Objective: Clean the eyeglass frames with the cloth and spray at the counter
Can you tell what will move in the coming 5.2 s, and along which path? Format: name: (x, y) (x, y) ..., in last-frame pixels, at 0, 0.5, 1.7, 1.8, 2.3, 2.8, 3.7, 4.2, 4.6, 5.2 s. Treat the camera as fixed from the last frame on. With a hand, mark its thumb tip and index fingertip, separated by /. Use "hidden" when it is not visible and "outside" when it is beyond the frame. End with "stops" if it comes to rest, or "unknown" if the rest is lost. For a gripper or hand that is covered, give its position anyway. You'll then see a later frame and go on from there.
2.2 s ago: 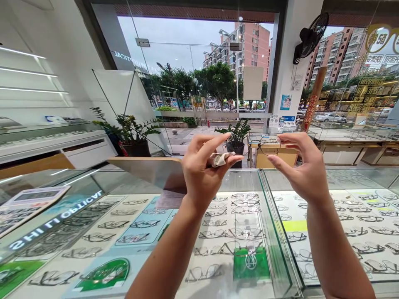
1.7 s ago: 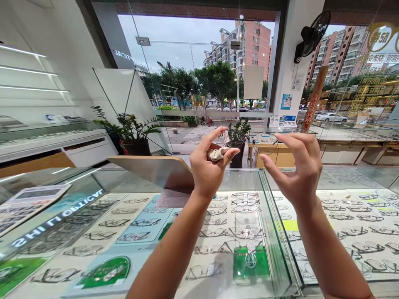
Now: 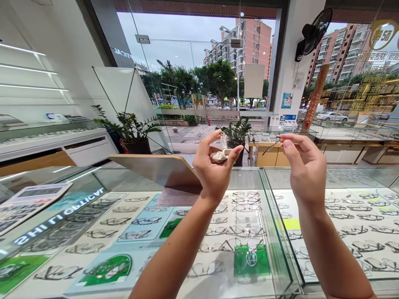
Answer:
eyeglasses with black temples: (252, 141) (257, 143) (254, 140) (254, 141) (254, 141) (253, 143) (257, 150) (258, 146) (254, 142) (258, 160)
beige cleaning cloth: (219, 155) (223, 155) (220, 159) (220, 159) (221, 158) (222, 158) (223, 160) (223, 155) (218, 155) (236, 173)
left hand: (239, 147)/(220, 132) (243, 149)/(228, 133) (243, 152)/(222, 132) (243, 152)/(222, 131) (244, 155)/(222, 131) (244, 156)/(221, 129) (247, 161)/(226, 143) (247, 152)/(229, 135) (240, 149)/(223, 129) (250, 152)/(251, 159)
right hand: (284, 140)/(280, 138) (290, 147)/(284, 140) (287, 139)/(285, 138) (286, 139)/(285, 138) (286, 139)/(285, 139) (286, 137)/(285, 138) (292, 137)/(285, 142) (295, 138)/(289, 141) (294, 137)/(281, 139) (255, 166)/(253, 151)

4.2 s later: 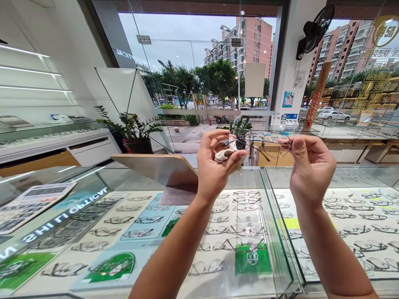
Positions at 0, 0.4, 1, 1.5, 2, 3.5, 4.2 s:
eyeglasses with black temples: (259, 145) (255, 141) (258, 159) (269, 152) (246, 202) hidden hidden
thin metal eyeglasses: hidden hidden hidden hidden hidden (246, 197) (258, 182)
beige cleaning cloth: (224, 154) (218, 154) (236, 172) (233, 169) (220, 183) hidden hidden
left hand: (247, 152)/(229, 135) (240, 148)/(224, 128) (251, 151)/(252, 159) (245, 155)/(239, 156) (228, 179)/(225, 179) (239, 201)/(234, 202) (254, 199)/(249, 200)
right hand: (295, 137)/(289, 140) (295, 136)/(282, 138) (255, 165)/(253, 150) (261, 163)/(264, 162) (252, 205)/(252, 209) (259, 186)/(263, 197) (260, 183)/(260, 186)

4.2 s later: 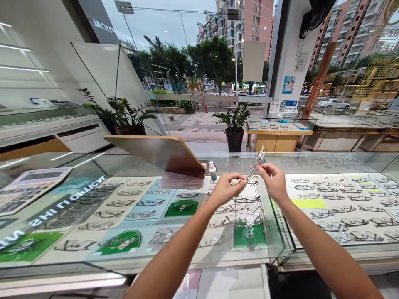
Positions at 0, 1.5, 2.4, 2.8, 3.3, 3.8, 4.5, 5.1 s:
thin metal eyeglasses: (256, 166) (250, 172) (251, 170) (248, 170) (245, 167) (248, 169) (257, 165) (256, 165)
left hand: (251, 181)/(246, 183) (250, 177)/(247, 180) (252, 179)/(248, 183) (247, 175)/(245, 177) (241, 170)/(240, 173) (246, 175)/(245, 177) (228, 188)/(224, 188) (229, 178)/(221, 165)
right hand: (257, 166)/(257, 170) (251, 172)/(263, 161) (255, 172)/(255, 160) (260, 172)/(256, 159) (258, 176)/(255, 164) (243, 181)/(240, 176) (251, 173)/(248, 175) (251, 173)/(248, 175)

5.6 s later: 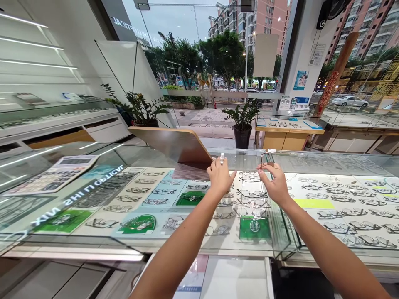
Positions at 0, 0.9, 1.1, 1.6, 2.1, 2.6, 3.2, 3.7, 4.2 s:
thin metal eyeglasses: (265, 161) (269, 161) (267, 162) (260, 166) (252, 172) (253, 172) (257, 171) stops
small white spray bottle: (222, 161) (237, 160) (236, 162) (237, 165) (242, 170) (245, 172) (249, 173) (225, 163) (226, 165)
left hand: (234, 170)/(226, 158) (239, 160)/(236, 153) (228, 151)/(240, 159) (230, 153)/(238, 166) (246, 165)/(243, 170) (248, 167)/(245, 173) (255, 176)/(248, 176) (227, 165)/(226, 166) (226, 169)/(226, 167)
right hand: (259, 170)/(256, 172) (263, 167)/(259, 169) (262, 168)/(258, 169) (255, 172)/(253, 174) (250, 179)/(250, 183) (251, 179)/(249, 183) (258, 171)/(254, 173) stops

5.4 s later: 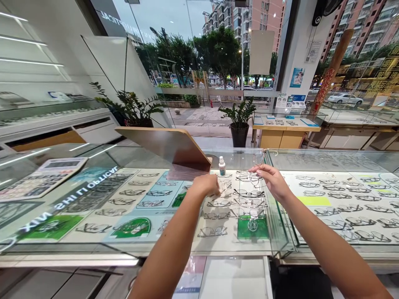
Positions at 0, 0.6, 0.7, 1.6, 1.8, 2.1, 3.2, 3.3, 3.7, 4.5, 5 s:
beige cleaning cloth: (221, 187) (223, 182) (226, 174) (250, 180) (250, 182) (251, 182) (252, 184) (252, 184) (251, 180) (254, 182) (250, 180)
left hand: (216, 197)/(215, 191) (222, 168)/(218, 175) (219, 164)/(215, 169) (254, 175)/(245, 171) (255, 177)/(244, 168) (255, 177)/(250, 172) (256, 177)/(256, 183) (257, 180)/(256, 182) (258, 179)/(257, 176) (257, 177)/(255, 184) (257, 175)/(254, 179)

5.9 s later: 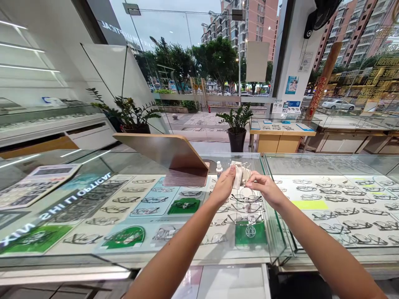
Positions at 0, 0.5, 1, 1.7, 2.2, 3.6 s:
thin metal eyeglasses: (246, 176) (246, 177) (244, 181) (244, 182) (254, 175) (248, 173)
beige cleaning cloth: (240, 176) (242, 176) (241, 177) (240, 177) (227, 173) (202, 197)
left hand: (237, 164)/(242, 176) (250, 181)/(246, 176) (244, 171)/(243, 176) (241, 169)/(243, 179) (233, 165)/(229, 173) (244, 176)/(242, 165)
right hand: (245, 184)/(249, 187) (245, 187)/(250, 190) (243, 187)/(244, 188) (242, 188)/(242, 188) (255, 173)/(256, 173) (252, 177)/(252, 174)

